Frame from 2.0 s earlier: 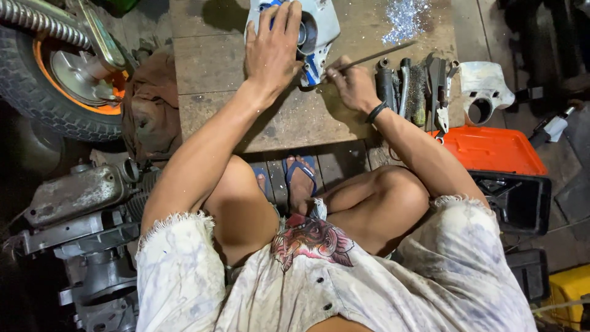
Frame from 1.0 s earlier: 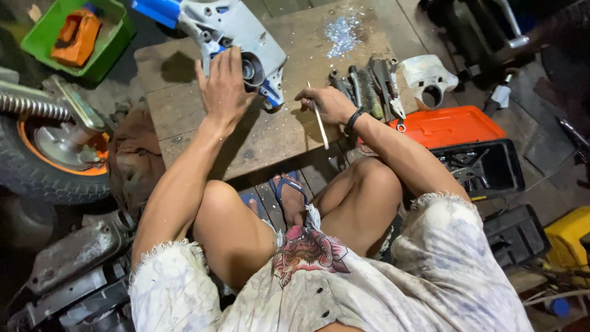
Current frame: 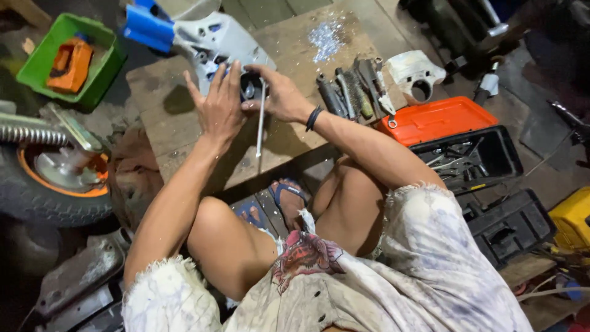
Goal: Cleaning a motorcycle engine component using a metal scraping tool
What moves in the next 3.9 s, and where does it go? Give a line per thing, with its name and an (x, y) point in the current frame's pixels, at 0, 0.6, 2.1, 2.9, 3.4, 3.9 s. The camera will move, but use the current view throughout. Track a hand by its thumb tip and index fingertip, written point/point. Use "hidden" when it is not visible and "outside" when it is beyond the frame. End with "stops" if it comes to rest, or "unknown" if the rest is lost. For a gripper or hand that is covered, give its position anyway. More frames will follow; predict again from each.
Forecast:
blue and white metal handlebar housing: (230, 57) (229, 84) (328, 20) (340, 27) (334, 14) (227, 51)
long thin metal scraping tool: (261, 120) (269, 100) (400, 56) outside outside (380, 40)
left hand: (244, 92)/(235, 62) (210, 93)/(197, 95) (304, 12)/outside (312, 22)/outside (316, 26)/outside (243, 57)/(248, 70)
right hand: (244, 110)/(246, 67) (251, 103)/(248, 69) (403, 31)/(389, 25) outside outside (357, 7)/(355, 9)

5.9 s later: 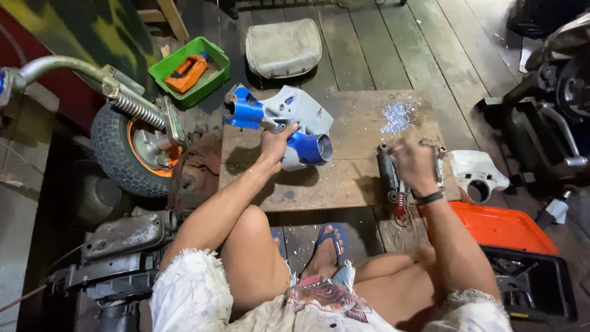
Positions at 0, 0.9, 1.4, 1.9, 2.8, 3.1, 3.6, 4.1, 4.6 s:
blue and white metal handlebar housing: (293, 124) (307, 128) (310, 135) (303, 129) (302, 137) (298, 140) stops
long thin metal scraping tool: (395, 161) (372, 150) (361, 147) (358, 142) (336, 165) (333, 165) (335, 167) (352, 154) (366, 157)
left hand: (300, 124)/(290, 131) (315, 127)/(308, 137) (308, 124)/(305, 131) (286, 117)/(292, 119) (289, 122)/(287, 121) (286, 122)/(285, 129) (286, 122)/(280, 128) (289, 121)/(276, 125) (308, 155)/(284, 117)
right hand: (393, 146)/(399, 149) (367, 165)/(370, 163) (354, 161)/(353, 159) (355, 152)/(369, 163) (329, 178)/(331, 186) (328, 176)/(332, 186) (330, 180)/(335, 186) (351, 167)/(346, 170) (358, 163)/(356, 161)

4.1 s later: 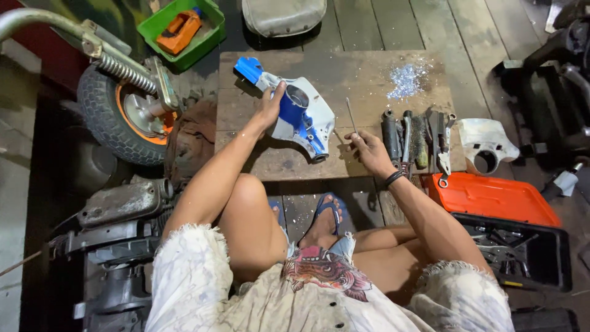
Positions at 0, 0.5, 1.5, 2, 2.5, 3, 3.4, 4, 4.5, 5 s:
long thin metal scraping tool: (353, 122) (367, 125) (360, 126) (353, 141) (353, 132) (348, 130) (350, 138) (343, 137) (343, 140) (341, 146)
left hand: (285, 84)/(272, 89) (305, 122)/(279, 79) (306, 118)/(292, 83) (309, 113)/(293, 80) (312, 106)/(296, 79) stops
right hand: (351, 136)/(346, 139) (358, 131)/(356, 129) (328, 124)/(329, 123) (326, 134)/(326, 135) (325, 129)/(326, 130) (322, 126)/(323, 127) (323, 126)/(324, 126) (319, 128)/(319, 128) stops

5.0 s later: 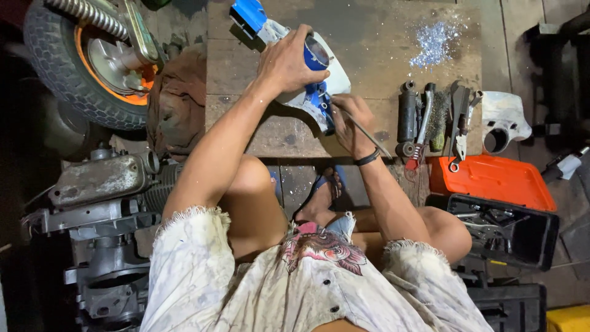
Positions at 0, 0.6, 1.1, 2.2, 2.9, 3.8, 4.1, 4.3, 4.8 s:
long thin metal scraping tool: (360, 126) (361, 129) (357, 126) (366, 111) (378, 119) (368, 113) (377, 119) (373, 118) (374, 123)

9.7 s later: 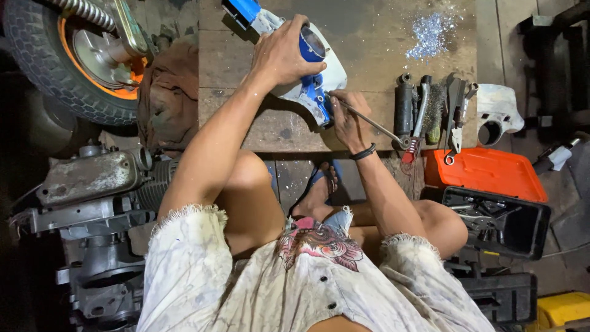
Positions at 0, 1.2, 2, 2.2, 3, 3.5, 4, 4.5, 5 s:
long thin metal scraping tool: (368, 120) (376, 134) (393, 139) (392, 138) (388, 139) (385, 138) stops
right hand: (335, 99)/(333, 96) (342, 115)/(336, 101) (366, 119)/(353, 110) (368, 119)/(354, 111) (368, 117)/(355, 107) (361, 114)/(353, 104) (358, 116)/(347, 100) (362, 117)/(344, 99) (358, 111)/(341, 98)

